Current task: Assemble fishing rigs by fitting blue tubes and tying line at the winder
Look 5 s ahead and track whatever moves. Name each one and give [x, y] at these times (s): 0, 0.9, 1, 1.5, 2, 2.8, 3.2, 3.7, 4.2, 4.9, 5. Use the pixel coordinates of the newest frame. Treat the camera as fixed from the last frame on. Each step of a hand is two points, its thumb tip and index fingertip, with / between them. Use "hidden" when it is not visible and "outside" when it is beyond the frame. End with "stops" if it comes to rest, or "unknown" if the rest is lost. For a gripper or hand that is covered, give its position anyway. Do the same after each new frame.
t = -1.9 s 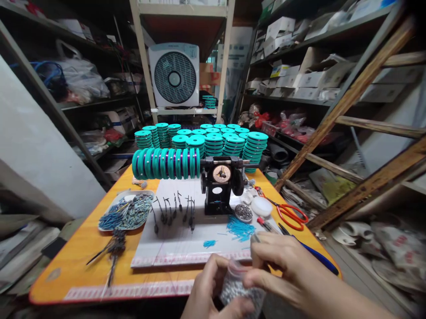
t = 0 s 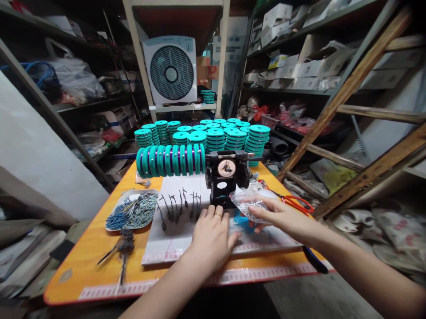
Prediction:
clear zip bag of small silver parts: [250, 209] [240, 215] [241, 214] [237, 211] [235, 209] [234, 211] [234, 212] [233, 211] [232, 211] [241, 215] [240, 214]
left hand: [239, 230]/[228, 214] [230, 239]/[230, 228] [225, 242]/[226, 226] [221, 242]/[221, 228] [226, 234]/[223, 224] [227, 235]/[223, 220] [227, 234]/[223, 223] [226, 237]/[225, 225] [224, 237]/[223, 221] [228, 238]/[228, 229] [228, 235]/[227, 229]
right hand: [248, 207]/[238, 203] [235, 216]/[223, 211] [237, 214]/[228, 210] [233, 205]/[243, 214] [231, 201]/[242, 211] [232, 203]/[239, 211] [232, 202]/[240, 210] [231, 202]/[238, 210] [230, 203]/[236, 208] [242, 208]/[242, 212] [244, 207]/[244, 212]

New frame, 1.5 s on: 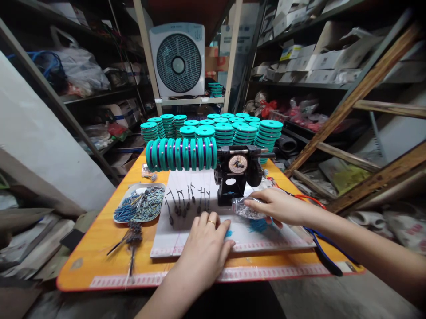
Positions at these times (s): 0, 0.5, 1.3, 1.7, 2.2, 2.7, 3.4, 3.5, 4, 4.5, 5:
clear zip bag of small silver parts: [248, 208] [246, 206] [245, 209] [244, 209] [244, 208] [242, 209] [252, 213] [252, 212] [265, 228] [255, 242] [250, 263]
left hand: [231, 239]/[230, 225] [236, 232]/[233, 221] [237, 232]/[232, 217] [237, 231]/[232, 220] [236, 234]/[234, 222] [234, 234]/[232, 218] [238, 235]/[238, 227] [238, 233]/[236, 226] [246, 215]/[248, 202] [252, 226]/[257, 232] [234, 232]/[234, 250]
right hand: [243, 203]/[253, 212] [241, 198]/[253, 208] [242, 200]/[250, 208] [243, 199]/[251, 208] [242, 199]/[249, 208] [241, 200]/[246, 206] [255, 206]/[253, 209] [257, 205]/[255, 210] [281, 226]/[269, 223] [284, 241]/[261, 226] [275, 250]/[274, 258]

